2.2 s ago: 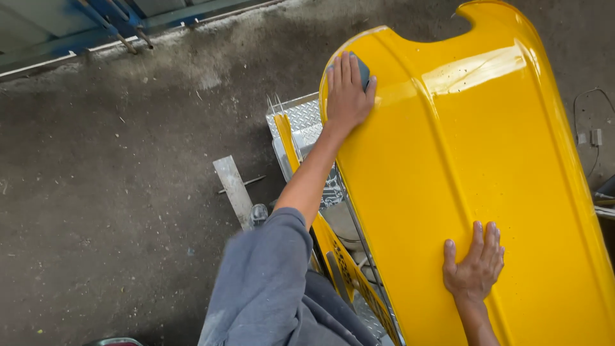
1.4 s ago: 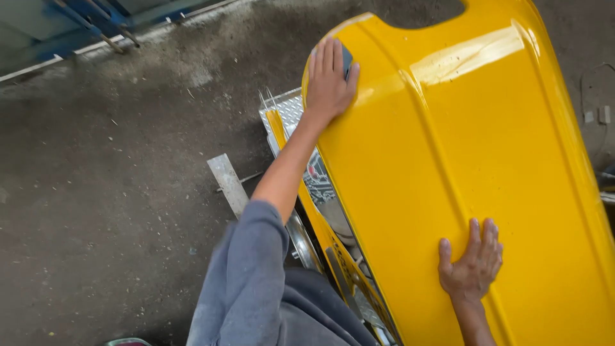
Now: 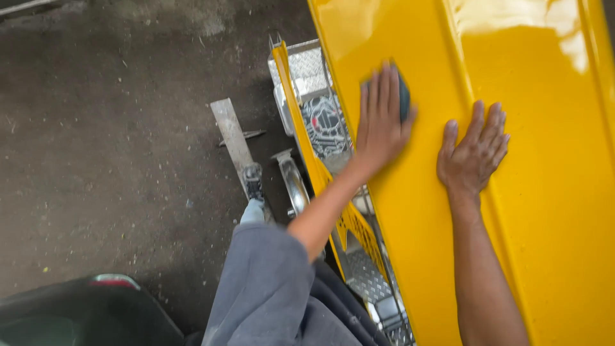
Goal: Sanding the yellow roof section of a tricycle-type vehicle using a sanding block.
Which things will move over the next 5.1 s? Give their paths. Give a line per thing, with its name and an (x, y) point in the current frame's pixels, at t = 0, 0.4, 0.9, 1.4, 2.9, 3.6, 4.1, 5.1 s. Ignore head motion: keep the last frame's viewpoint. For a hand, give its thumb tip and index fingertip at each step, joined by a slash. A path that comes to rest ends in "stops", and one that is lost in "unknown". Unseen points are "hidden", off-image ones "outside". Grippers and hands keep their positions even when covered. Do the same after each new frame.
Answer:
blue-grey sanding block: (392, 93) (396, 36) (418, 36) (386, 43) outside outside outside outside
left hand: (414, 110)/(390, 73) (417, 60)/(403, 16) (432, 45)/outside (406, 52)/(388, 4) (380, 6)/outside outside outside outside
right hand: (451, 125)/(481, 106) (450, 124)/(480, 103) (453, 120)/(483, 98) (458, 118)/(489, 95) (458, 122)/(488, 102) (459, 112)/(491, 108) (462, 107)/(494, 109) (454, 128)/(482, 132)

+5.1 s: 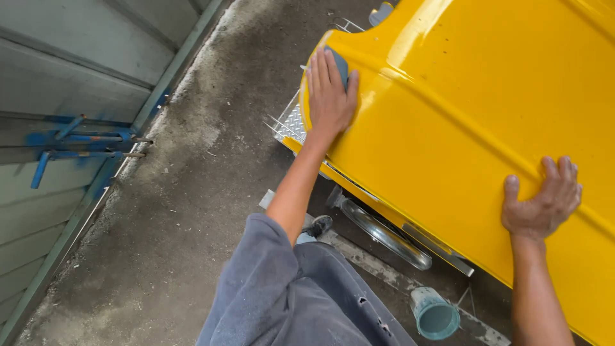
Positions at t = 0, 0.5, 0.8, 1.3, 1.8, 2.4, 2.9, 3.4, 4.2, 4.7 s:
blue-grey sanding block: (335, 69) (349, 108) (330, 59) (352, 108) (374, 83) (353, 116) (435, 130) (564, 254) (447, 98) (486, 149)
left hand: (364, 93)/(335, 67) (368, 103)/(335, 79) (352, 76)/(319, 56) (367, 108)/(342, 73) (390, 107)/(375, 64) (364, 124)/(349, 91) (443, 162)/(443, 125) (399, 120)/(409, 74) (420, 72)/(417, 18) (427, 69)/(423, 14)
right hand: (514, 182)/(545, 172) (511, 174)/(542, 163) (510, 168)/(541, 157) (490, 140)/(529, 129) (454, 125)/(493, 115) (458, 127)/(496, 121) (468, 164)/(489, 153) (537, 244)/(552, 249) (432, 105)/(475, 94) (468, 145)/(512, 145)

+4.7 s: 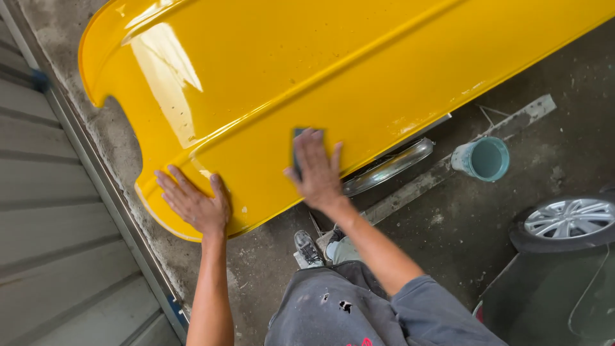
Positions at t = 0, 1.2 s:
blue-grey sanding block: (307, 152) (394, 88)
right hand: (297, 164)/(313, 131) (386, 91)/(408, 67)

